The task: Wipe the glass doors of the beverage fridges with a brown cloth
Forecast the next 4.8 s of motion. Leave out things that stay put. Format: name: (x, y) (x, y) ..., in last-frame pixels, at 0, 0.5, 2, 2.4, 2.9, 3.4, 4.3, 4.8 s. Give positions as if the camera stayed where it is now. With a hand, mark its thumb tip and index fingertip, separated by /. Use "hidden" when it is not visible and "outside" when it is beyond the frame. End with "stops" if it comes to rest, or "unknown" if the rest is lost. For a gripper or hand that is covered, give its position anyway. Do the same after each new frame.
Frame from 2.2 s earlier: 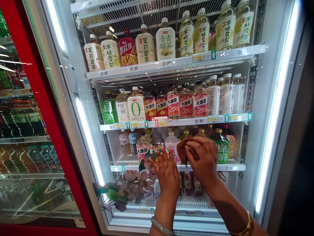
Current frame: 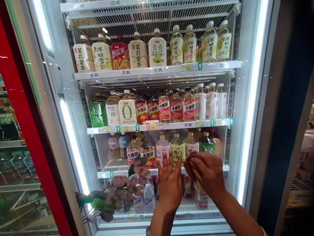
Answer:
brown cloth: (190, 165) (189, 163) (233, 157) (223, 167) (240, 170) (259, 109) (255, 93) (225, 105)
left hand: (174, 172)/(180, 155) (177, 172)/(181, 154) (195, 179)/(197, 161) (203, 177)/(207, 160) (228, 163)/(240, 145) (233, 125)/(247, 102) (222, 100)/(230, 79) (206, 101)/(209, 80)
right hand: (196, 161)/(195, 159) (194, 160)/(192, 157) (230, 152)/(234, 148) (230, 166)/(227, 162) (238, 170)/(227, 165) (257, 113)/(259, 100) (250, 87)/(251, 81) (224, 107)/(222, 104)

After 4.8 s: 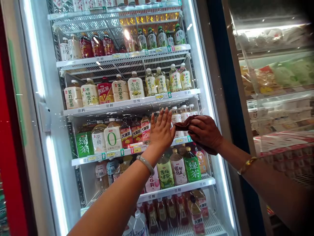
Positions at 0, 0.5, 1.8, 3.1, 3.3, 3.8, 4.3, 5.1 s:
brown cloth: (189, 127) (169, 112) (157, 97) (151, 114) (140, 118) (141, 115) (136, 139) (96, 120)
left hand: (173, 126)/(172, 111) (159, 125)/(158, 109) (142, 131)/(139, 116) (141, 134)/(136, 118) (138, 134)/(130, 118) (132, 140)/(129, 125) (119, 146)/(116, 130) (96, 147)/(87, 131)
right hand: (188, 129)/(186, 127) (170, 122)/(166, 115) (149, 96)/(154, 87) (149, 117)/(149, 111) (137, 121)/(137, 113) (138, 114)/(140, 110) (132, 144)/(131, 139) (88, 122)/(98, 117)

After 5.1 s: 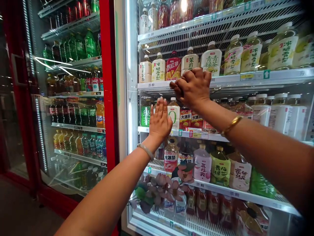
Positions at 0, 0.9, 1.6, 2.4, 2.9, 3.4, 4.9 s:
brown cloth: (179, 90) (150, 101) (165, 111) (168, 110) (154, 87) (163, 103) (216, 111)
left hand: (168, 118)/(167, 101) (167, 109)/(158, 93) (167, 113)/(165, 104) (181, 121)/(172, 106) (159, 89)/(158, 81) (170, 105)/(169, 103) (222, 115)/(221, 115)
right hand: (174, 91)/(178, 88) (160, 111)/(152, 98) (176, 97)/(175, 82) (178, 102)/(176, 84) (177, 102)/(176, 88) (177, 102)/(176, 87) (240, 108)/(236, 93)

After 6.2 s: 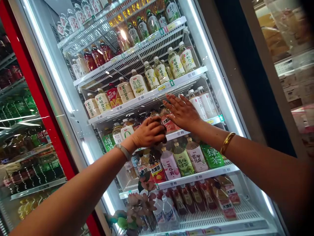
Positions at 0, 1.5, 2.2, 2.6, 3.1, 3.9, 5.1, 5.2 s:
brown cloth: (159, 128) (158, 131) (151, 168) (166, 178) (166, 176) (152, 173) (158, 172) (147, 174)
left hand: (162, 137)/(163, 135) (167, 137)/(168, 133) (155, 167)/(153, 164) (174, 179)/(175, 175) (174, 175)/(173, 172) (160, 173)/(159, 171) (165, 174)/(164, 172) (155, 172)/(154, 170)
right hand: (167, 115)/(163, 101) (177, 110)/(171, 96) (181, 160)/(180, 149) (181, 163)/(180, 152) (182, 167)/(179, 156) (183, 169)/(179, 156) stops

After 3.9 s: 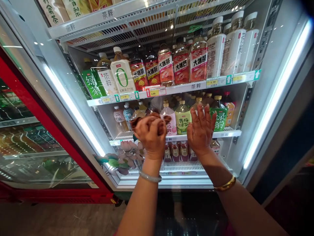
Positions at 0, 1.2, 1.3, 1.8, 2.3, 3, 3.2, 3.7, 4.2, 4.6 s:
brown cloth: (152, 122) (160, 122) (145, 122) (164, 131) (173, 130) (174, 138) (164, 130) (169, 139) (146, 127) (131, 129)
left hand: (162, 124)/(161, 121) (169, 126)/(167, 123) (156, 121)/(154, 119) (173, 135)/(173, 131) (183, 135)/(182, 129) (185, 144)/(184, 138) (172, 136)/(171, 132) (179, 144)/(179, 139) (155, 129)/(150, 126) (142, 127)/(138, 126)

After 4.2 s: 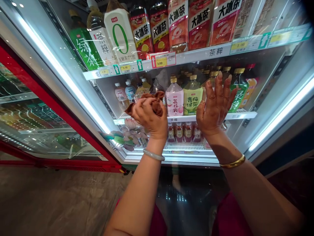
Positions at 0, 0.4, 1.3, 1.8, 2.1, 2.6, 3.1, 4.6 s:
brown cloth: (150, 103) (134, 105) (152, 110) (177, 102) (189, 89) (224, 75) (205, 86) (214, 90)
left hand: (161, 105)/(155, 102) (146, 103)/(141, 101) (161, 110)/(156, 107) (187, 104)/(181, 98) unknown
right hand: (203, 103)/(207, 81) (203, 103)/(206, 81) (203, 102)/(206, 81) (202, 108)/(204, 82) (177, 129)/(183, 102) (222, 91)/(227, 75) (192, 104)/(201, 91) (202, 102)/(209, 89)

